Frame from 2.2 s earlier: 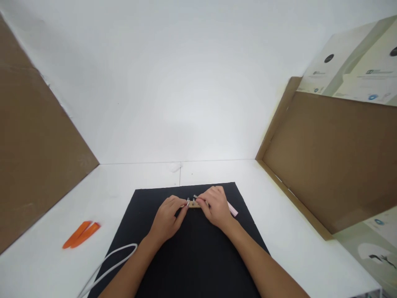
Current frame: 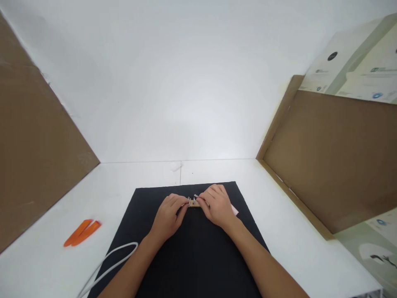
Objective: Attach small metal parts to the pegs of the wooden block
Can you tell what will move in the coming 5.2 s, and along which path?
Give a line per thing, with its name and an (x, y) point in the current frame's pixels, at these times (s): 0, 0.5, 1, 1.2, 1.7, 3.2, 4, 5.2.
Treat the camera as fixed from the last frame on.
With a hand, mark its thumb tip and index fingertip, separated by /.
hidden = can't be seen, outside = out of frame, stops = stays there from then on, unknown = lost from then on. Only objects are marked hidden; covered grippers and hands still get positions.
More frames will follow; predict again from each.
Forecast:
small silver-white stick: (197, 196) (199, 192) (197, 196) (197, 194) (199, 192) (201, 193) (191, 203) (200, 194)
right hand: (198, 199)/(200, 202) (201, 196)/(202, 198) (200, 198)/(201, 201) (200, 196)/(202, 199) (202, 195)/(203, 198) (202, 197)/(201, 200) (193, 206)/(193, 208) (200, 198)/(199, 203)

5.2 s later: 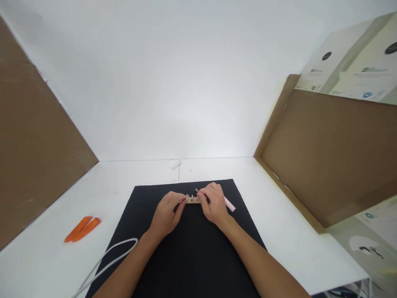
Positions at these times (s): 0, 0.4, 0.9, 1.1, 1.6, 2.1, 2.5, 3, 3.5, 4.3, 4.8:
small silver-white stick: (197, 190) (193, 196) (187, 202) (197, 189) (189, 199) (197, 189) (191, 196) (186, 202) (195, 191) (188, 204) (196, 193)
right hand: (198, 195)/(197, 200) (194, 199)/(194, 201) (192, 201)/(192, 202) (197, 195)/(196, 198) (194, 198)/(195, 201) (197, 195)/(198, 198) (193, 199)/(194, 202) (190, 201)/(193, 203) (194, 197)/(196, 201) (193, 202)/(194, 204) (197, 196)/(199, 200)

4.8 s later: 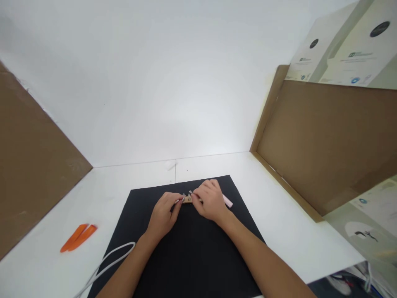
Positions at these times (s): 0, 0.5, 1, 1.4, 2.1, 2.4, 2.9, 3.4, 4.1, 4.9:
right hand: (193, 196)/(195, 199) (195, 192)/(197, 197) (193, 196)/(195, 202) (191, 199)/(193, 204) (193, 195)/(195, 201) (192, 196)/(193, 201) (190, 198)/(190, 202) (193, 198)/(192, 201) (191, 195)/(190, 197) (193, 188)/(193, 190)

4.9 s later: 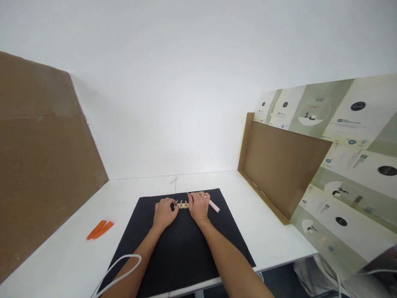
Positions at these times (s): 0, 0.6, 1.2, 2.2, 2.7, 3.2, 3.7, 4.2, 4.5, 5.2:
left hand: (176, 205)/(176, 205) (176, 205)/(176, 203) (184, 209)/(182, 206) (181, 207)/(183, 202) (179, 205)/(183, 202) (177, 200)/(178, 197) (179, 195)/(181, 195) (180, 196)/(181, 205) (178, 195)/(177, 209) (179, 195)/(178, 204)
right hand: (190, 195)/(190, 197) (192, 193)/(191, 196) (194, 192)/(193, 196) (193, 193)/(192, 196) (193, 194)/(191, 196) (195, 195)/(193, 197) (188, 199)/(187, 200) (189, 199)/(188, 203) (187, 203)/(186, 207) (185, 203)/(184, 206)

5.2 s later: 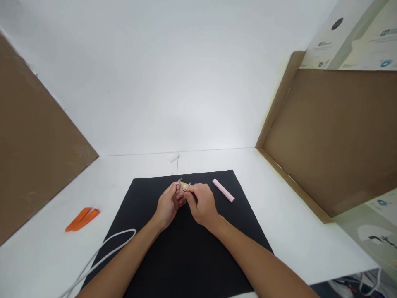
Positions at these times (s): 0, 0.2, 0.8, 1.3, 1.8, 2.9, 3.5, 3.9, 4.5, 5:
left hand: (179, 182)/(178, 192) (183, 183)/(182, 195) (185, 185)/(189, 189) (190, 190)/(190, 189) (191, 193)/(188, 189) (191, 193)/(190, 191) (191, 193)/(190, 191) (191, 193)/(191, 192) (189, 192)/(190, 191) (187, 192)/(188, 191)
right hand: (187, 192)/(186, 196) (190, 190)/(187, 193) (192, 188)/(189, 192) (196, 182)/(193, 188) (194, 184)/(192, 190) (191, 191)/(191, 196) (192, 193)/(192, 197) (191, 190)/(190, 195) (190, 196)/(190, 200) (189, 199)/(191, 202)

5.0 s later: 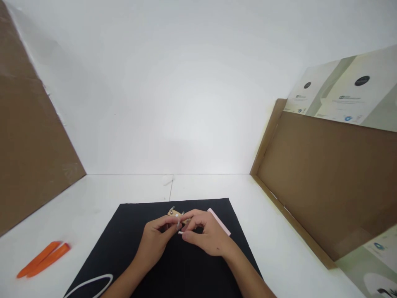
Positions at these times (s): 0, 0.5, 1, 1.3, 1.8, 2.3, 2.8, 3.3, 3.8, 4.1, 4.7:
small silver-white stick: (181, 233) (180, 233) (180, 232) (182, 223) (182, 221) (182, 223) (182, 223) (183, 220) (183, 221) (179, 235) (179, 234)
right hand: (183, 234)/(185, 238) (182, 234)/(184, 238) (181, 234)/(184, 236) (182, 227)/(184, 229) (182, 225)/(184, 228) (183, 226)/(184, 228) (183, 226)/(185, 230) (184, 223)/(185, 226) (185, 223)/(184, 226) (182, 235)/(184, 236) (182, 237)/(184, 236)

